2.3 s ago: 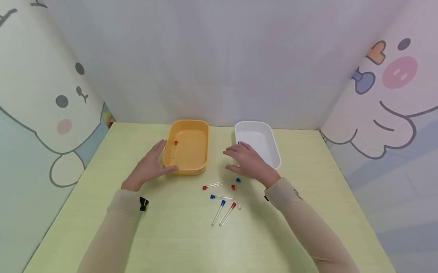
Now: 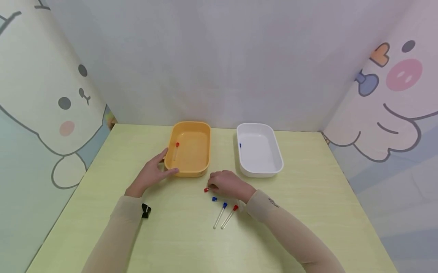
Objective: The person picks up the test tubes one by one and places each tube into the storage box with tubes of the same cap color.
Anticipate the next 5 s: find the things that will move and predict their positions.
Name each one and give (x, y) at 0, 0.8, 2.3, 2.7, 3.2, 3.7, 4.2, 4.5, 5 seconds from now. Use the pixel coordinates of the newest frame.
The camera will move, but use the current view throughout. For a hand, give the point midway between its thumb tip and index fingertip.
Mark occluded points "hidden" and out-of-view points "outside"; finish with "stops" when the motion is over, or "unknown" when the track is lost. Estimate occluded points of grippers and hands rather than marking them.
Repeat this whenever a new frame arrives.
red-capped test tube: (214, 188) (212, 179) (206, 155) (203, 151) (198, 146) (194, 143) (190, 142) (188, 143) (185, 143)
right hand: (211, 191) (207, 182) (201, 156) (196, 149) (190, 143) (188, 139) (186, 135) (185, 136) (182, 137)

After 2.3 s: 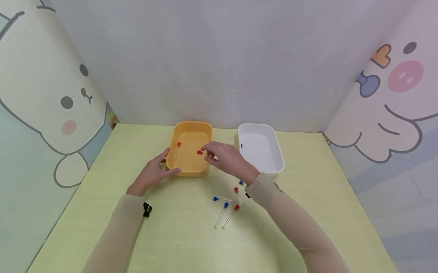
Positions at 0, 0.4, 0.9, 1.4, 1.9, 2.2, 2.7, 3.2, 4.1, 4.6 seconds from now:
red-capped test tube: (208, 155) (204, 151) (199, 146) (196, 143) (191, 142) (189, 143) (187, 143) (186, 145) (186, 151) (185, 151)
right hand: (203, 156) (198, 149) (192, 143) (190, 139) (188, 135) (187, 136) (184, 137) (183, 141) (183, 147) (182, 148)

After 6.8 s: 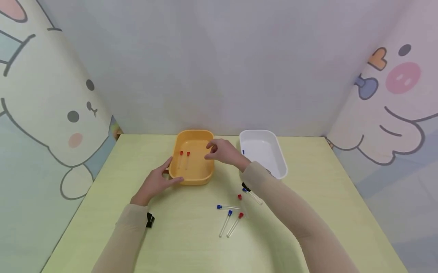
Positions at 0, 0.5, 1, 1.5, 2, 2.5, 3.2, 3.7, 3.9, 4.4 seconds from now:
red-capped test tube: (243, 207) (243, 207) (243, 207) (243, 207) (243, 207) (243, 206) (246, 205) (247, 204) (245, 202) (241, 191)
right hand: (205, 154) (218, 163) (231, 176) (237, 186) (240, 192) (239, 200) (240, 202) (240, 201) (239, 199) (236, 188)

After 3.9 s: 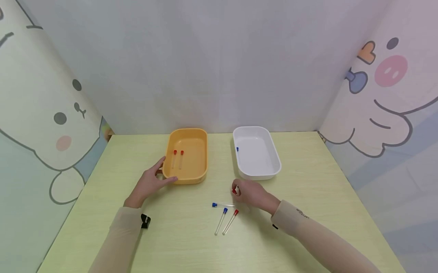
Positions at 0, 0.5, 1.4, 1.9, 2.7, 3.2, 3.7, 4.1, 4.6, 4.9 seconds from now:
red-capped test tube: (240, 199) (235, 188) (218, 165) (199, 157) (189, 149) (187, 152) (186, 155) (187, 158) stops
right hand: (234, 196) (231, 186) (213, 161) (195, 151) (185, 142) (184, 145) (183, 150) (183, 153) (186, 156) (187, 158)

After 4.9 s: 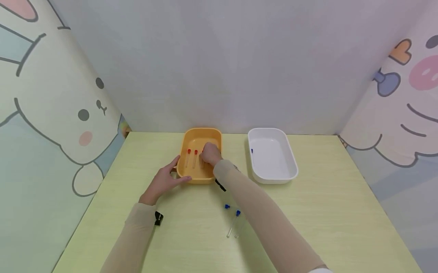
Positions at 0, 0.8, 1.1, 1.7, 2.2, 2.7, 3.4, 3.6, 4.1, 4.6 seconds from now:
right hand: (201, 158) (201, 157) (200, 156) (203, 147) (212, 149) (227, 160) (246, 190) (244, 200) (245, 222) (250, 228)

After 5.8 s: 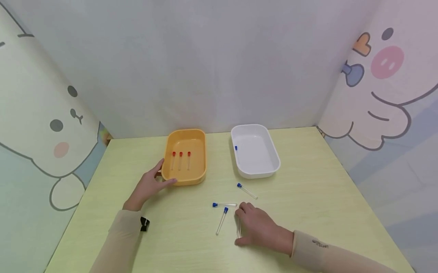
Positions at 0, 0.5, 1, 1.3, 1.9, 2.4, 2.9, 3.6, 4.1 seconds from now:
red-capped test tube: (239, 225) (237, 215) (229, 198) (221, 182) (207, 157) (200, 150) (196, 153) (196, 157) (196, 158)
right hand: (238, 233) (236, 219) (227, 201) (220, 185) (204, 159) (197, 151) (193, 153) (191, 157) (192, 159)

